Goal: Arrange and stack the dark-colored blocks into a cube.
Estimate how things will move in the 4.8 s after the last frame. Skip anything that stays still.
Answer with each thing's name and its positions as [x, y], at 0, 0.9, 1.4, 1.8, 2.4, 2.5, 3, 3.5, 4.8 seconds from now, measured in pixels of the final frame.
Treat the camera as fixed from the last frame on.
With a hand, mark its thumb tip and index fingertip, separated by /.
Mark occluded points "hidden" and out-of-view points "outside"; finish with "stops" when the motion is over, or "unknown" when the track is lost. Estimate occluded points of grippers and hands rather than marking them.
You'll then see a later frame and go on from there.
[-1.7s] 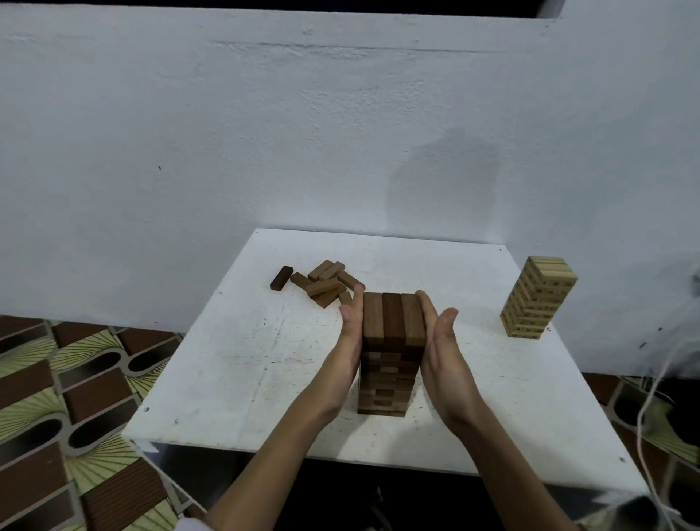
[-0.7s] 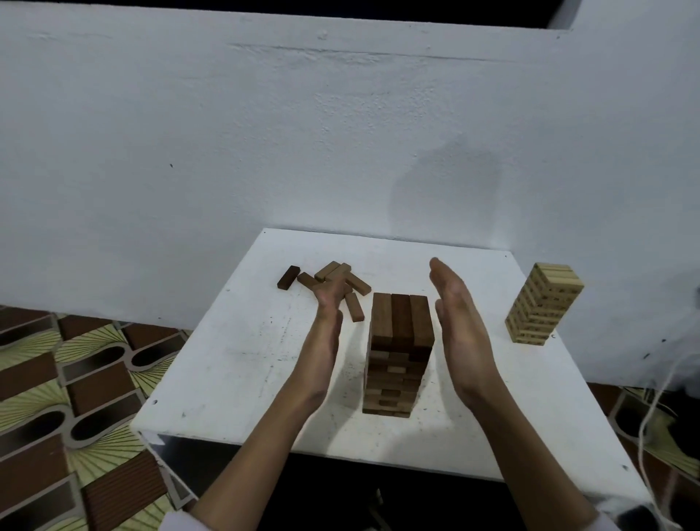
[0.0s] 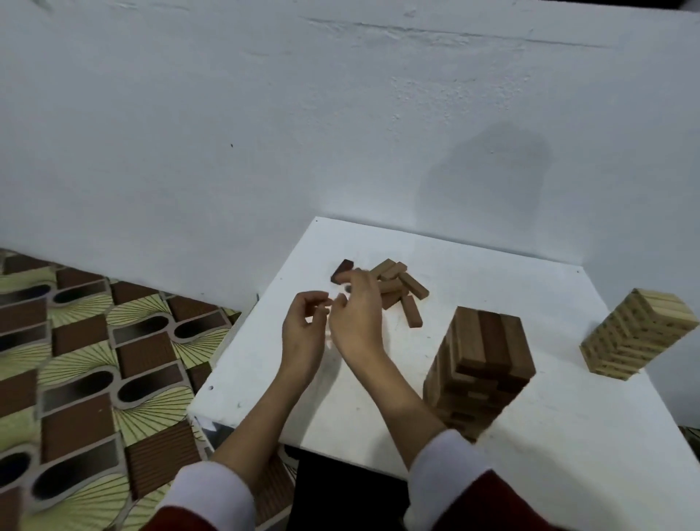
three mixed brown wooden blocks: [346, 273] [350, 282] [348, 303] [349, 335] [347, 351] [349, 350] [348, 355] [347, 354] [344, 279]
left hand: [322, 307]/[328, 296] [350, 303]/[352, 279] [340, 304]/[352, 288] [332, 346]/[353, 319] [360, 380]/[338, 314] [350, 373]/[344, 312] [351, 374]/[346, 314] [350, 373]/[342, 315] [361, 307]/[340, 239]
right hand: [343, 298]/[334, 278] [357, 290]/[356, 279] [351, 325]/[356, 299] [367, 348]/[351, 329] [370, 363]/[365, 336] [379, 364]/[372, 335] [381, 369]/[372, 329] [375, 364]/[367, 334] [364, 308]/[367, 263]

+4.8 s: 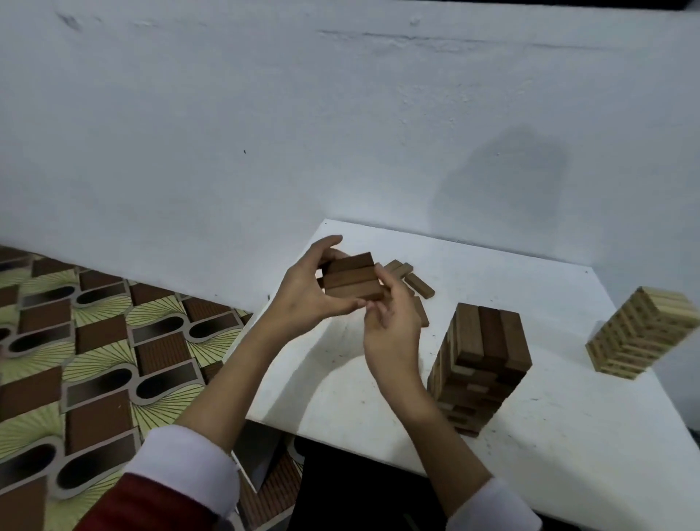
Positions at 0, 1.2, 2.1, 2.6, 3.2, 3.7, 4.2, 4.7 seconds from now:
three mixed brown wooden blocks: [352, 278] [501, 328] stops
three reddish-brown wooden blocks: [418, 308] [418, 308] [418, 308] [418, 308] [418, 308] [418, 308] [418, 308] [410, 295]
left hand: [368, 304]/[348, 239] [506, 365]/[498, 270] [506, 364]/[483, 267] [482, 290]/[466, 283] [468, 310]/[499, 300] [474, 312]/[488, 293] [427, 286]/[464, 289] [427, 301]/[413, 261]
right hand: [371, 305]/[374, 262] [513, 360]/[518, 286] [504, 356]/[510, 284] [570, 322]/[534, 290] [588, 335]/[522, 295] [589, 334]/[520, 296] [590, 313]/[536, 293] [454, 310]/[449, 286]

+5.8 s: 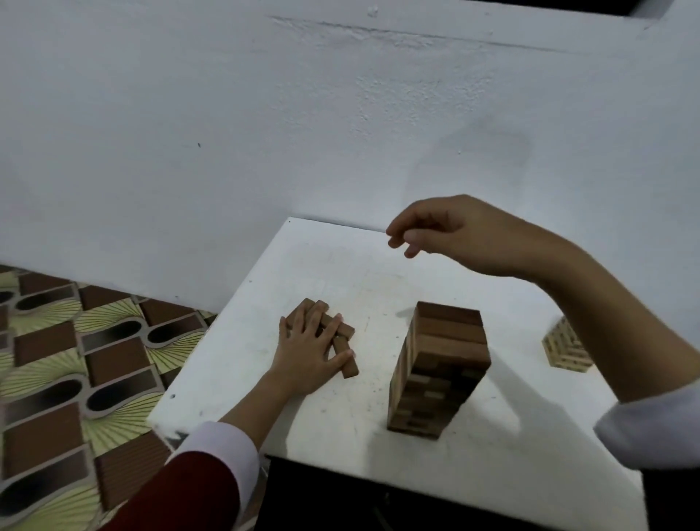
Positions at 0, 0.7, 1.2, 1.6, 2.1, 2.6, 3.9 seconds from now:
three reddish-brown wooden blocks: [337, 349] [310, 362] [307, 368] [307, 375] [305, 378] [291, 334] [463, 338]
three light brown wooden blocks: [317, 315] [307, 326] stops
left hand: [350, 350]/[339, 312] [288, 357]/[292, 341] [306, 399]/[307, 334] [305, 397]/[314, 332] [305, 403]/[314, 334] [293, 365]/[296, 278] [446, 363]/[437, 261]
right hand: [402, 234]/[385, 236] [329, 390]/[340, 343] [323, 396]/[329, 335] [315, 395]/[326, 344] [304, 400]/[323, 339] [297, 348]/[308, 282] [465, 380]/[474, 279]

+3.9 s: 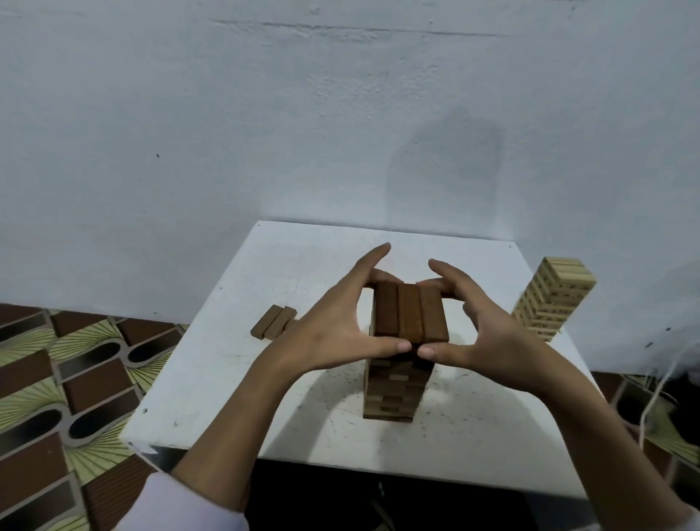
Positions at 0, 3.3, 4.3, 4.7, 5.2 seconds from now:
three light brown wooden blocks: [279, 322] [279, 322] [278, 324] [275, 332] [291, 350]
left hand: [404, 341]/[389, 245] [334, 277]/[358, 256] [270, 348]/[279, 319] [284, 350]/[280, 332] [285, 375]/[287, 318]
right hand: [417, 354]/[423, 259] [457, 298]/[450, 274] [301, 357]/[309, 325] [292, 350]/[291, 334] [322, 366]/[321, 328]

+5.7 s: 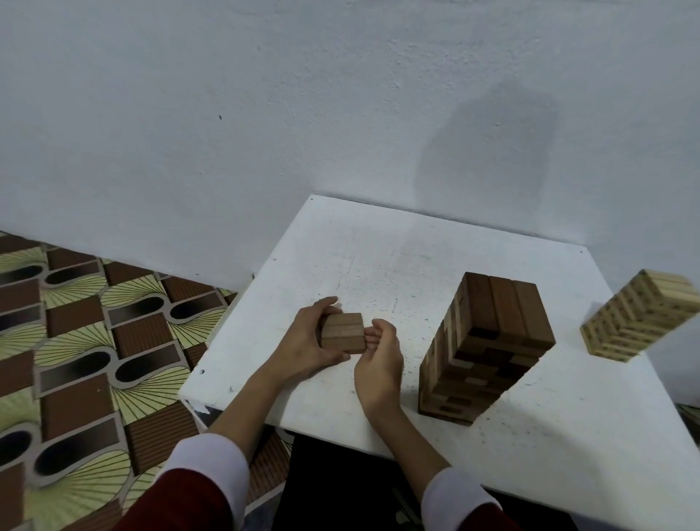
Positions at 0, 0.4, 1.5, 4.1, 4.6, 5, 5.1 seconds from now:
three light brown wooden blocks: [343, 333] [344, 333] [467, 223] [504, 294] stops
left hand: [350, 358]/[340, 299] [352, 361]/[338, 298] [467, 270]/[451, 149] [484, 276]/[477, 262] [516, 296]/[470, 254] [476, 317]/[463, 256] [477, 316]/[463, 255]
right hand: [371, 348]/[370, 320] [367, 346]/[370, 323] [475, 264]/[516, 148] [632, 307]/[539, 265] [553, 306]/[528, 266] [528, 328]/[538, 270] [528, 326]/[540, 270]

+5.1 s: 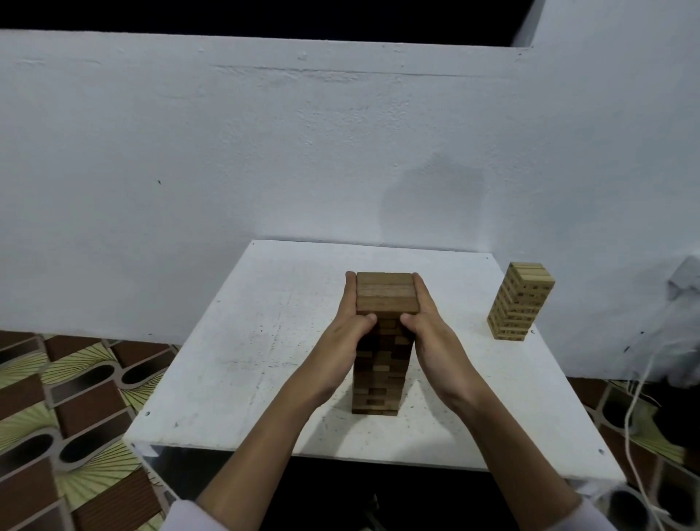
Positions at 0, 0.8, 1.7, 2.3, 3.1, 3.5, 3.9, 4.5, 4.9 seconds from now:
dark wooden block tower: [383, 345] [383, 345] [385, 340] [384, 340] [385, 339] [381, 334] [368, 319] [338, 281] [330, 269]
three light brown wooden blocks: [387, 293] [387, 293] [387, 292] [387, 293] [386, 293] [384, 289] [369, 275] [338, 244] [329, 233]
left hand: [367, 313]/[355, 268] [370, 423]/[348, 330] [380, 417]/[351, 334] [377, 418]/[354, 335] [376, 417]/[360, 336] [373, 412]/[359, 335] [361, 396]/[349, 323] [337, 352]/[326, 296] [330, 337]/[320, 286]
right hand: [406, 314]/[412, 271] [380, 425]/[407, 341] [371, 416]/[394, 341] [372, 416]/[388, 339] [374, 415]/[385, 342] [369, 410]/[383, 340] [356, 393]/[369, 330] [329, 349]/[342, 303] [322, 335]/[334, 291]

